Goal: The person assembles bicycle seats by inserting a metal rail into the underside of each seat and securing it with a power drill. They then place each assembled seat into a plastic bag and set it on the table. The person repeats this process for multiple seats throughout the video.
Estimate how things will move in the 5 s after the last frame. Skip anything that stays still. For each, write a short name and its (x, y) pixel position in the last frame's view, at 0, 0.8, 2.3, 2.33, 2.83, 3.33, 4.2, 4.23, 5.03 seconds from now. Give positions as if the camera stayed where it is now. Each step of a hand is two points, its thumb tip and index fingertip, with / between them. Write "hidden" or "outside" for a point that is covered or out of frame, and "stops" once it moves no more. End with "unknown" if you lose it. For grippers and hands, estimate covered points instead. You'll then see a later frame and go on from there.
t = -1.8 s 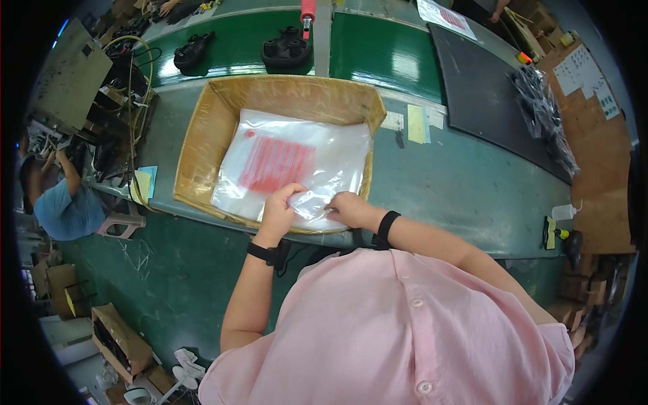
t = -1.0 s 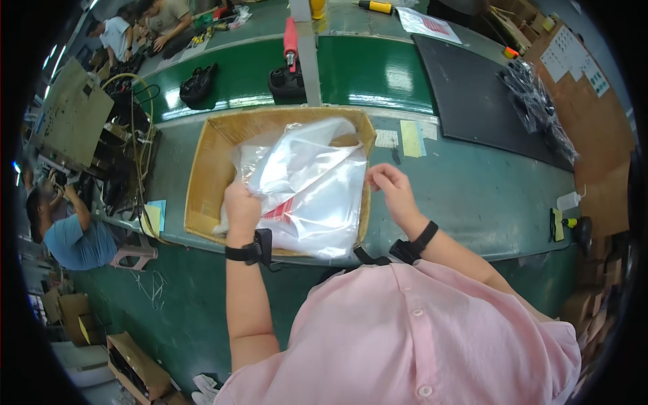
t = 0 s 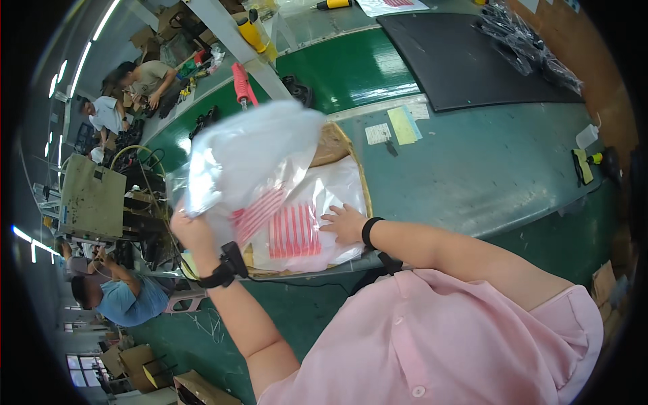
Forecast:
stack of clear plastic bags with red print: (251, 167) (435, 173) (455, 198) (455, 196) (460, 195) (471, 196) (478, 196) (479, 196) (479, 209)
left hand: (197, 199)/(197, 189) (507, 175)/(511, 152) (498, 152)/(496, 140) (495, 149)/(492, 138) (485, 139)/(482, 141) (506, 149)/(498, 156) (474, 127)/(474, 146) (478, 129)/(476, 148) (487, 146)/(481, 158)
right hand: (338, 242)/(321, 229) (487, 155)/(471, 156) (491, 155)/(485, 158) (490, 155)/(485, 158) (480, 155)/(475, 159) (485, 149)/(485, 152) (484, 147)/(483, 161) (485, 147)/(484, 159) (490, 166)/(485, 171)

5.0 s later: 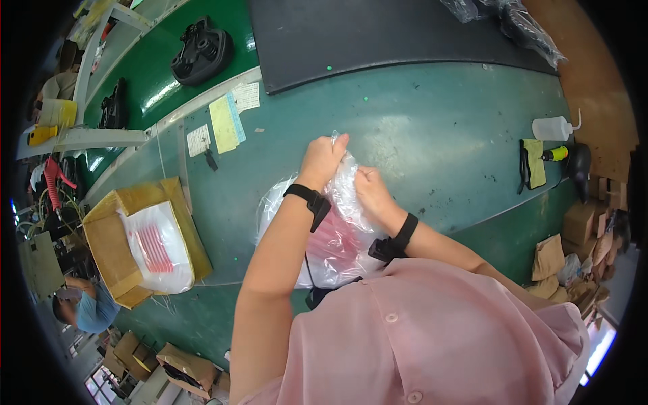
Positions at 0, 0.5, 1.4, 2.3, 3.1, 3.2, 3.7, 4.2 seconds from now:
stack of clear plastic bags with red print: (329, 228) (316, 237) (282, 232) (261, 197) (258, 174) (258, 171) (243, 175) (243, 175)
black bicycle seat: (201, 55) (201, 55) (201, 55) (201, 55) (201, 55) (201, 55) (235, 41) (248, 45)
left hand: (349, 139)/(341, 155) (355, 223)/(351, 214) (344, 217)/(342, 204) (350, 119)/(347, 94) (269, 192)/(245, 168) (290, 194)/(267, 166) (294, 195)/(278, 171) (269, 179)/(252, 154)
right hand: (353, 169)/(344, 175) (377, 164)/(381, 161) (339, 177)/(329, 177) (364, 136)/(350, 130) (375, 192)/(367, 174) (382, 131)/(374, 117) (254, 6)/(229, 13) (277, 53)/(287, 52)

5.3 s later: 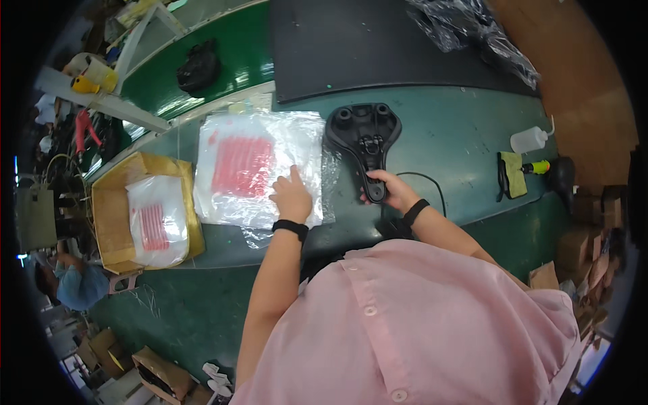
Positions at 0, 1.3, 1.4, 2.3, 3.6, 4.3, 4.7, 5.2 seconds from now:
black bicycle seat: (364, 140) (307, 128) (295, 137) (310, 156) outside stops
black bicycle seat: (198, 68) (198, 68) (198, 68) (198, 68) (198, 68) (237, 103) (350, 157) (420, 151)
clear plastic bag with red print: hidden (264, 177) (261, 186) (283, 206) outside stops
left hand: (299, 191)/(291, 168) (268, 186)/(269, 186) (290, 182)/(292, 180) (255, 182)/(261, 175) (286, 201)/(284, 189) (245, 175)/(247, 166) (300, 141)/(298, 129) (310, 169)/(300, 163)
right hand: (370, 172)/(363, 178) (323, 173)/(313, 159) (314, 187)/(302, 170) (351, 183)/(339, 153) (277, 31)/(280, 33) (318, 134)/(314, 126) (387, 192)/(370, 175) (415, 182)/(411, 176)

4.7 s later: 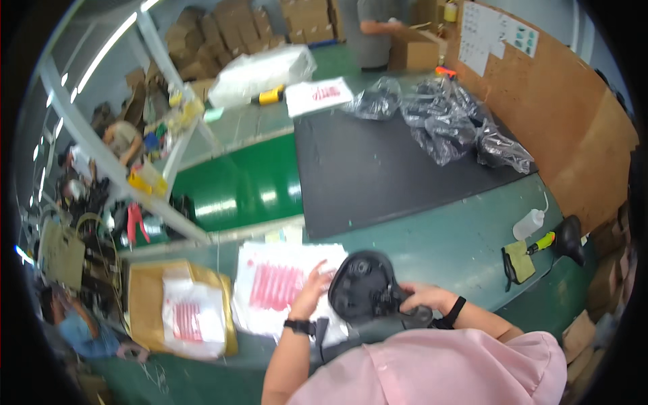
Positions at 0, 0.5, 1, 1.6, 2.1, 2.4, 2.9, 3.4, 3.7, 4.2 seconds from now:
black bicycle seat: (369, 290) (430, 269) (372, 267) (342, 256) (332, 303) (332, 267) (447, 114) stops
black bicycle seat: (182, 213) (182, 213) (182, 213) (182, 213) (182, 213) (182, 213) (182, 213) (208, 206) (211, 211) (300, 270)
clear plastic bag with red print: hidden (296, 291) (293, 295) (312, 313) (327, 314) (342, 273) (447, 114) stops
left hand: (328, 274)/(326, 262) (336, 294)/(327, 288) (330, 299)/(329, 304) (266, 315)/(269, 314) (297, 306)/(300, 300) (393, 341)/(402, 330) (306, 301)/(300, 290) (300, 294)/(286, 281) (293, 295)/(277, 285) (286, 301)/(290, 291)
right hand: (401, 310)/(387, 297) (428, 295)/(424, 290) (388, 306)/(378, 288) (351, 289)/(352, 265) (364, 313)/(346, 296) (345, 307)/(342, 291) (444, 136)/(440, 138) (224, 202)/(231, 204) (238, 214)/(241, 215) (370, 239)/(351, 241)

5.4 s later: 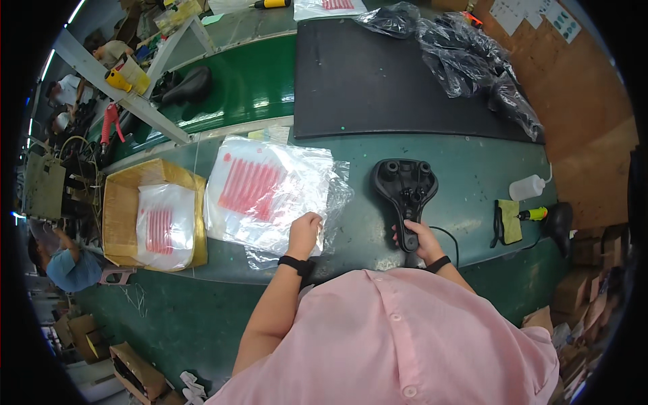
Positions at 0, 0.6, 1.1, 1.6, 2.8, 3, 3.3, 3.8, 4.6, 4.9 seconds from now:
black bicycle seat: (405, 192) (327, 175) (317, 181) (345, 171) (307, 191) (348, 169) (472, 57) stops
black bicycle seat: (189, 86) (189, 86) (189, 86) (189, 86) (189, 86) (189, 86) (189, 86) (189, 86) (276, 130) (358, 194)
clear plastic bag with red print: (275, 197) (266, 200) (261, 203) (291, 210) (313, 202) (351, 174) (472, 57) stops
left hand: (319, 220)/(316, 220) (304, 214)/(302, 218) (315, 223)/(310, 225) (244, 218)/(247, 221) (382, 273)/(392, 265) (416, 269)/(431, 263) (316, 238)/(316, 227) (285, 235)/(286, 229) (289, 199)/(259, 162) (318, 184)/(306, 160)
right hand: (406, 221)/(401, 221) (328, 201)/(324, 203) (332, 215)/(323, 214) (343, 203)/(346, 193) (330, 224)/(334, 211) (358, 194)/(358, 189) (438, 61)/(432, 66) (220, 81)/(219, 94) (311, 186)/(305, 184) (398, 244)/(393, 230)

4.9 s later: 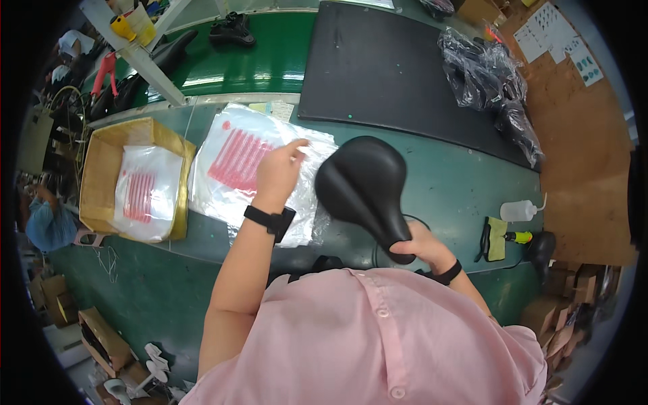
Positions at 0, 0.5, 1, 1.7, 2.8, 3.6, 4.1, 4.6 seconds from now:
black bicycle seat: (364, 189) (392, 193) (347, 153) (274, 154) (501, 69) stops
black bicycle seat: (232, 31) (232, 31) (232, 31) (232, 31) (232, 31) (259, 32) (388, 166) (375, 174)
clear plastic bag with red print: hidden (270, 180) (264, 180) (276, 206) (501, 69) stops
left hand: (319, 171)/(310, 143) (298, 193)/(298, 195) (303, 195)/(299, 199) (237, 179)/(244, 181) (272, 207)/(267, 185) (258, 193)/(249, 173) (301, 190)/(296, 187) (304, 185)/(294, 186)
right hand: (393, 246)/(388, 230) (401, 234)/(415, 208) (350, 207)/(350, 183) (322, 197)/(320, 168) (419, 54)/(414, 55) (325, 75)/(331, 65) (388, 216)/(401, 199) (386, 209)/(379, 209)

